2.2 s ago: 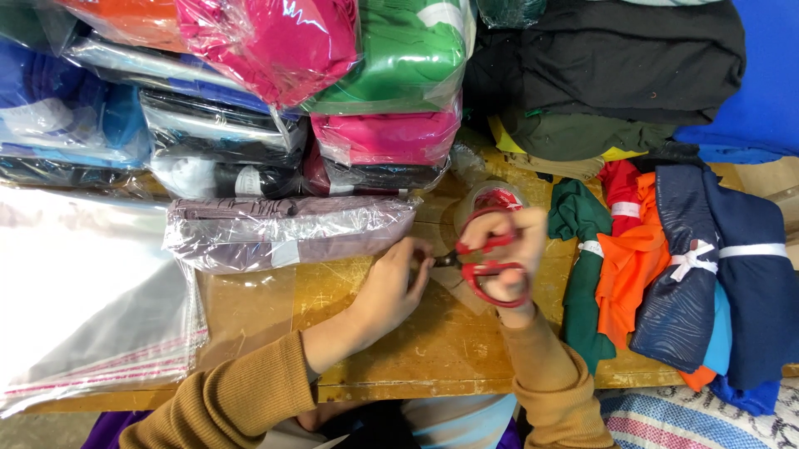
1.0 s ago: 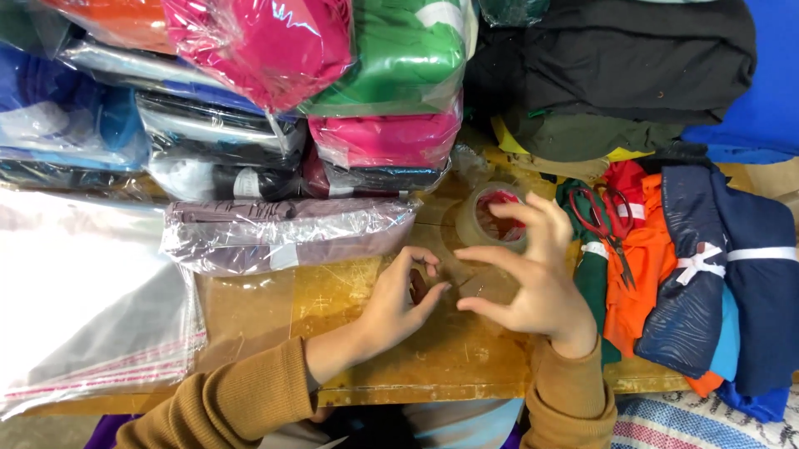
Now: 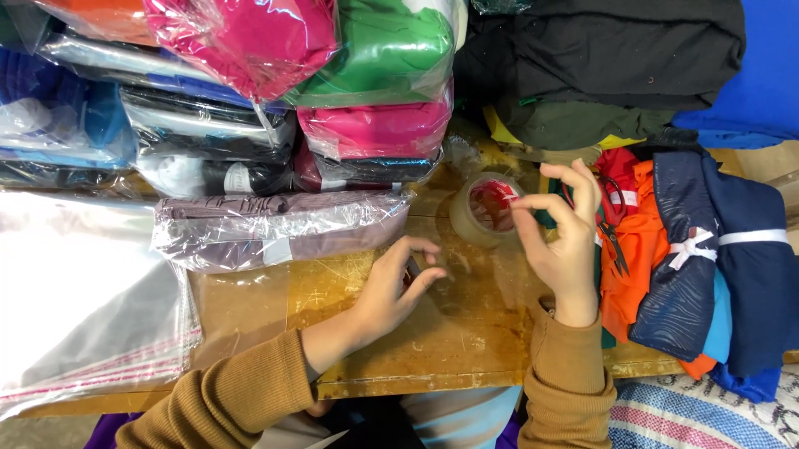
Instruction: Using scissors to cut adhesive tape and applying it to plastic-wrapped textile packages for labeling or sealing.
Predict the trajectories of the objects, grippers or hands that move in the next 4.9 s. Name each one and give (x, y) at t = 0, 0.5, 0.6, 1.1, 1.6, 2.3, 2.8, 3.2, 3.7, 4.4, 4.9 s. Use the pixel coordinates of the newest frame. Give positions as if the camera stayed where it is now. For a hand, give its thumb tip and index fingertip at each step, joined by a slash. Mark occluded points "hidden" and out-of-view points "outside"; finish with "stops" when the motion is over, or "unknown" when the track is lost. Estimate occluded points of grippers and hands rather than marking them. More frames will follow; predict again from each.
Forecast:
left hand: (441, 268)/(432, 252) (437, 264)/(438, 256) (436, 262)/(436, 253) (441, 266)/(430, 252) (432, 264)/(418, 252) (429, 273)/(420, 258) (424, 261)/(408, 245) (421, 252)/(401, 234) (433, 265)/(400, 239) (437, 274)/(424, 228) (434, 276)/(424, 227)
right hand: (511, 211)/(514, 210) (503, 214)/(506, 207) (506, 212)/(508, 205) (491, 230)/(493, 224) (438, 260)/(432, 262) (470, 234)/(459, 235) (453, 239)/(440, 241) (444, 247)/(426, 251) (501, 230)/(488, 233) (546, 174)/(517, 174) (490, 157)/(492, 156)

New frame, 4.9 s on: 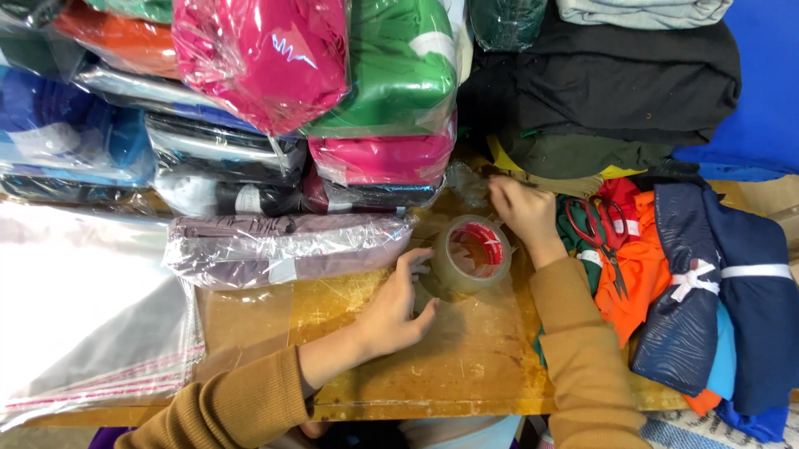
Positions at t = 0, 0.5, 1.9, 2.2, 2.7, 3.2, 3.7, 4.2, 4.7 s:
red-handled scissors: (605, 241) (605, 241) (605, 241) (595, 222) (621, 210) (574, 219) stops
roll of clear tape with red core: (472, 253) (472, 253) (490, 246) (490, 245) (490, 245) (490, 245) (488, 247) (490, 251) (495, 251)
left hand: (436, 300)/(427, 252) (434, 299)/(427, 253) (479, 316)/(460, 250) (470, 288)/(453, 255) (451, 288)/(448, 282) (455, 290)/(450, 284) stops
right hand: (493, 185)/(495, 183) (481, 199)/(476, 196) (546, 236)/(532, 214) (599, 223)/(615, 214) (595, 217)/(629, 206) (544, 214)/(548, 214) (523, 236)/(522, 224) (526, 238)/(522, 222) (522, 250)/(522, 227)

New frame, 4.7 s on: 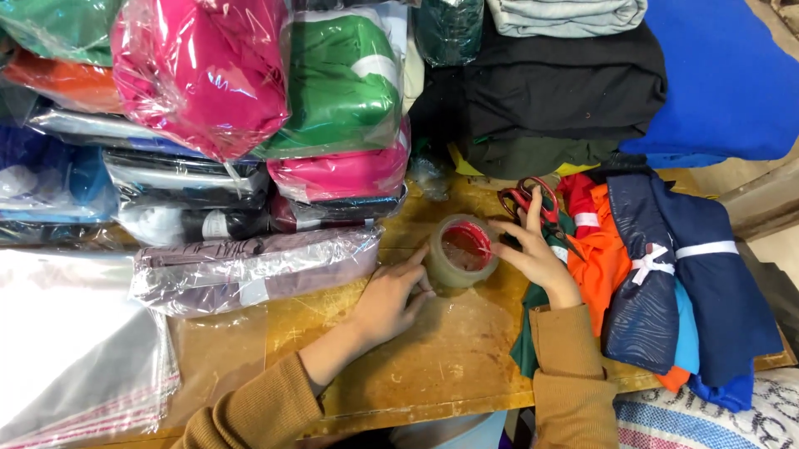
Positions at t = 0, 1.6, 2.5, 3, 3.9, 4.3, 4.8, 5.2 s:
red-handled scissors: (537, 215) (507, 268) (447, 282) (441, 282) (445, 278) (463, 275) (458, 294) (450, 293)
roll of clear tape with red core: (462, 252) (446, 260) stops
left hand: (430, 296)/(422, 290) (399, 301)/(395, 297) stops
right hand: (490, 249)/(489, 227) (613, 224)/(598, 223) (529, 243)/(474, 235) (484, 288)/(446, 252) (488, 309)/(451, 251) (539, 309)/(484, 243) (510, 342)/(472, 272) (490, 342)/(460, 274)

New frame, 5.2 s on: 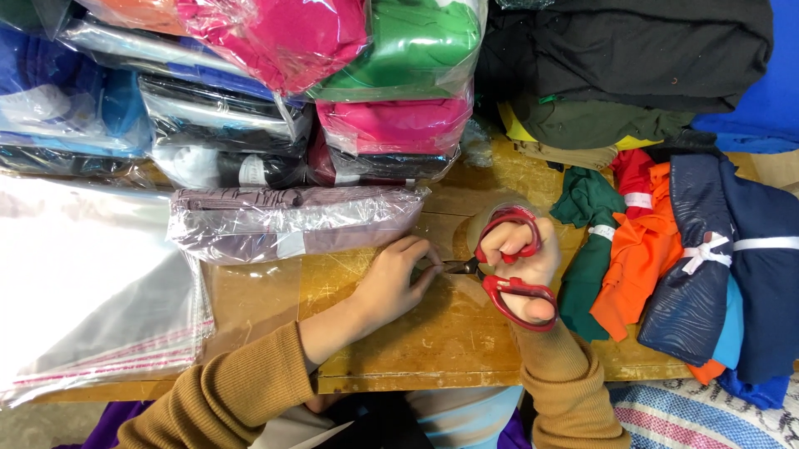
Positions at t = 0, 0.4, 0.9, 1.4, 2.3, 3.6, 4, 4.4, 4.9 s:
red-handled scissors: (499, 268) (494, 265) (489, 265) (485, 262) (676, 234) (651, 216) stops
left hand: (433, 271)/(433, 266) (435, 272)/(434, 266) (434, 274)/(433, 268) (434, 274)/(433, 269) (434, 272)/(433, 254) (448, 274)/(445, 252) (456, 287)/(456, 264) (471, 289)/(457, 234) (484, 278)/(469, 222)
right hand: (542, 324)/(511, 248) (535, 317)/(503, 244) (523, 310)/(493, 247) (513, 293)/(483, 250) (698, 253)/(748, 242) (457, 267)/(458, 268) (531, 216)/(527, 218) (545, 217)/(538, 218) (549, 215)/(546, 217)

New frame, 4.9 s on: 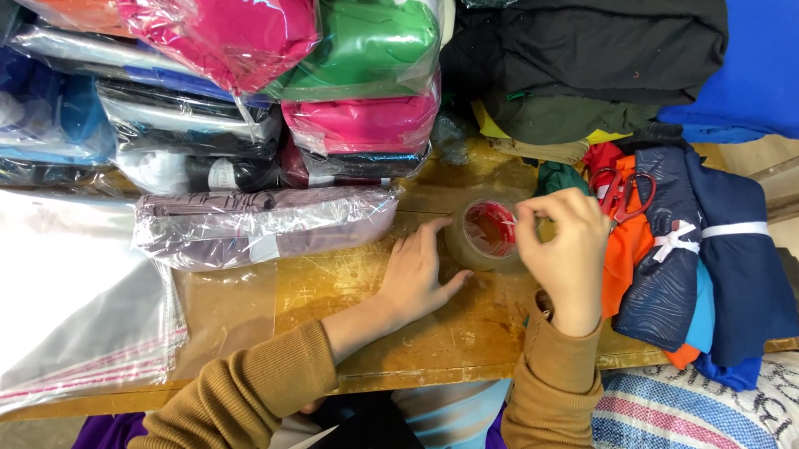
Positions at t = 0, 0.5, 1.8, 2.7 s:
right hand: (524, 211)/(521, 212) (609, 183)/(546, 196) (539, 243)/(541, 229) (497, 244)/(496, 243)

